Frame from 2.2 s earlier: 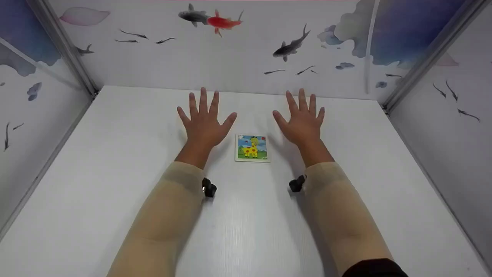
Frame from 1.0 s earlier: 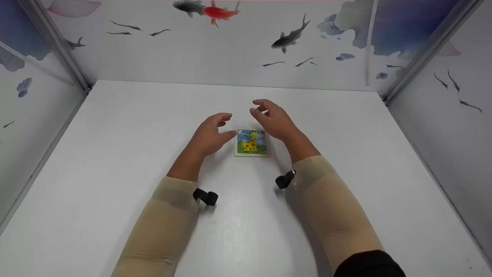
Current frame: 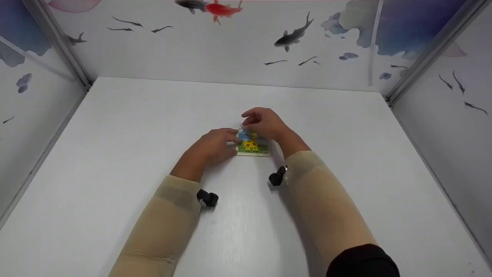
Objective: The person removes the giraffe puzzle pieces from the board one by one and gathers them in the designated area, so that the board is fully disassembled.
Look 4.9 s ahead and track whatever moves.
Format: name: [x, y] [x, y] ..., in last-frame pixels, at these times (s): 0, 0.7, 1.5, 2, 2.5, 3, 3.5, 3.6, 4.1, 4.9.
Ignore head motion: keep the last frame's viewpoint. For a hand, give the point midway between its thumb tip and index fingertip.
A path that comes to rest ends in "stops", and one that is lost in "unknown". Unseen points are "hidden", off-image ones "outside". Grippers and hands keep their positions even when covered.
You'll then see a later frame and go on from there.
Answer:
light blue and white corner puzzle piece: [243, 133] [241, 134] [241, 134] [242, 133] [249, 126] [274, 122] [281, 129] [281, 130] [281, 131] hidden
right hand: [248, 124] [244, 131] [243, 133] [246, 131] [255, 122] [281, 117] [288, 122] [288, 124] [287, 125] [254, 126]

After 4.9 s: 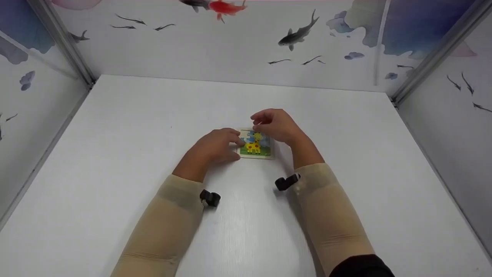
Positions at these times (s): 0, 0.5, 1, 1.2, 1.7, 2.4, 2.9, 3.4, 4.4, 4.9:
giraffe head puzzle piece: [256, 135] [254, 136] [254, 136] [253, 136] [253, 135] [253, 135] [265, 125] [297, 127] [301, 132] [301, 132]
right hand: [257, 126] [255, 138] [253, 139] [254, 139] [256, 136] [257, 137] [273, 122] [303, 122] [306, 125] [277, 124]

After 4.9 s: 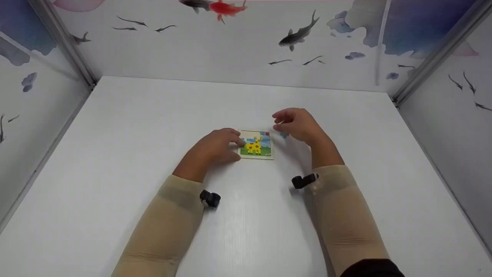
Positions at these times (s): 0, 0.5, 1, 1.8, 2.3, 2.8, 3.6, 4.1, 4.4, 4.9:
blue corner puzzle piece with red dot: [265, 135] [263, 134] [265, 136] [264, 136] [265, 133] [297, 123] [318, 133] stops
right hand: [277, 124] [264, 135] [264, 142] [265, 138] [269, 133] [302, 118] [323, 127] [322, 125] [301, 123] [261, 129]

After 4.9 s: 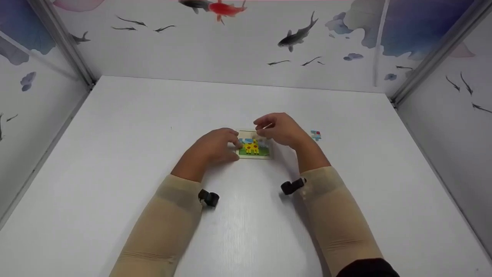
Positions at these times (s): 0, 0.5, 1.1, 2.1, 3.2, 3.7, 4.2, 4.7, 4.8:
blue, green and yellow edge puzzle piece: [244, 143] [244, 142] [244, 143] [245, 141] [282, 136] [287, 145] stops
right hand: [260, 129] [250, 139] [249, 143] [250, 139] [287, 129] [291, 138] [290, 138] [272, 136] [267, 136]

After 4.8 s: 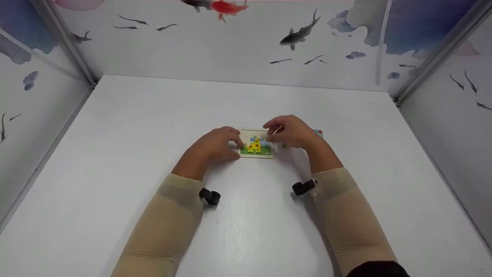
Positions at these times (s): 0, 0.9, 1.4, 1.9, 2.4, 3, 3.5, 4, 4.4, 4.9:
yellow giraffe body puzzle piece: [256, 142] [255, 144] [256, 142] [258, 136] [277, 132] [303, 141] [304, 146] [304, 147] [304, 147] hidden
right hand: [269, 135] [257, 145] [258, 144] [264, 133] [282, 129] [308, 135] [309, 140] [297, 134] [274, 132] [265, 143]

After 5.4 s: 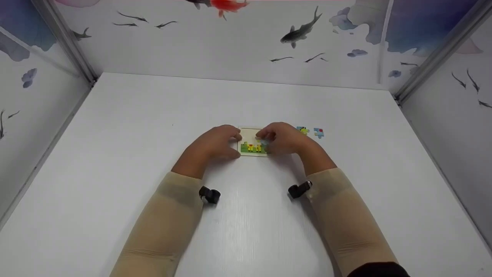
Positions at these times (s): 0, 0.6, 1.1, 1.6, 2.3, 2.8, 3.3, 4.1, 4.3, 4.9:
pale blue and green edge puzzle piece: [264, 142] [264, 142] [264, 142] [264, 142] [263, 141] [266, 139] [268, 138] [315, 137] [321, 143] [321, 145]
right hand: [266, 144] [265, 146] [266, 146] [266, 146] [266, 145] [268, 142] [272, 138] [319, 131] [324, 136] [326, 137]

